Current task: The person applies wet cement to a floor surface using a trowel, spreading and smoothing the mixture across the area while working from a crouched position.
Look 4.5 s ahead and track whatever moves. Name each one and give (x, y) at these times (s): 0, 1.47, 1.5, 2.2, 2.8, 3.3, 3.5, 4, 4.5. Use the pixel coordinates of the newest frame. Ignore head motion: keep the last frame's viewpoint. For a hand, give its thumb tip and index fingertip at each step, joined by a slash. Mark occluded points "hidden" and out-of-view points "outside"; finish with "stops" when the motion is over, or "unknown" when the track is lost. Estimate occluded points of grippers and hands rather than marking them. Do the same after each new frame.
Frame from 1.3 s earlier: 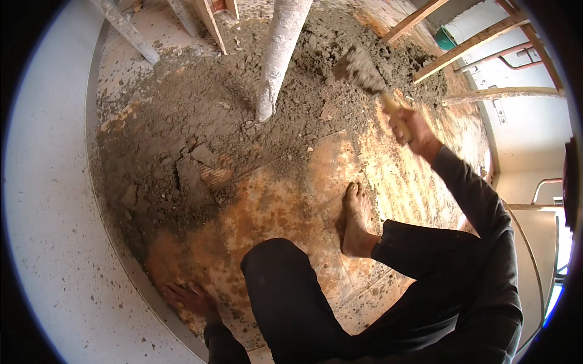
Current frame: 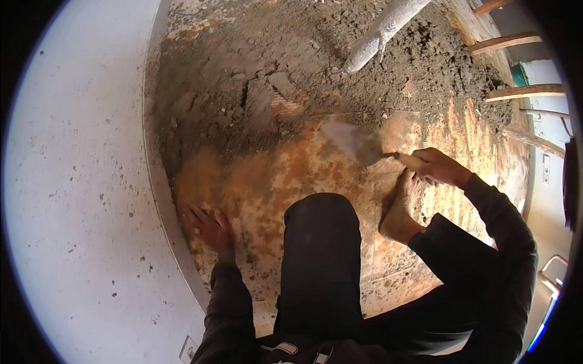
trowel with wooden handle: (373, 150) (310, 131) (318, 132) (370, 152) (277, 161) (271, 159) (270, 156) (252, 134) (250, 130)
right hand: (418, 175)/(416, 172) (347, 153)/(345, 151) (352, 153)/(350, 152) (406, 172)/(407, 180) (309, 168)/(318, 171) (297, 175)/(301, 176) (298, 171)/(299, 172) (266, 149)/(268, 153) (262, 147)/(267, 151)

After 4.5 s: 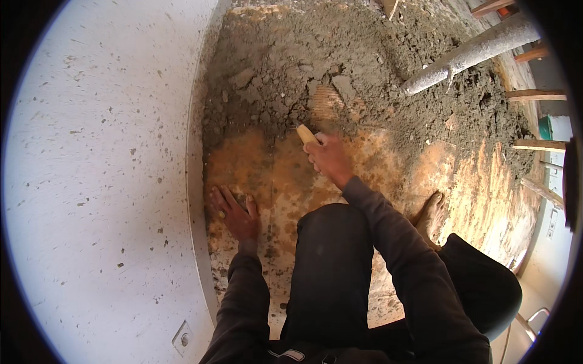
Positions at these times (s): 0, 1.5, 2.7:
trowel with wooden handle: (299, 127) (409, 170) (383, 164)
right hand: (307, 146)/(309, 152) (435, 204)/(432, 208) (423, 196)/(417, 192)

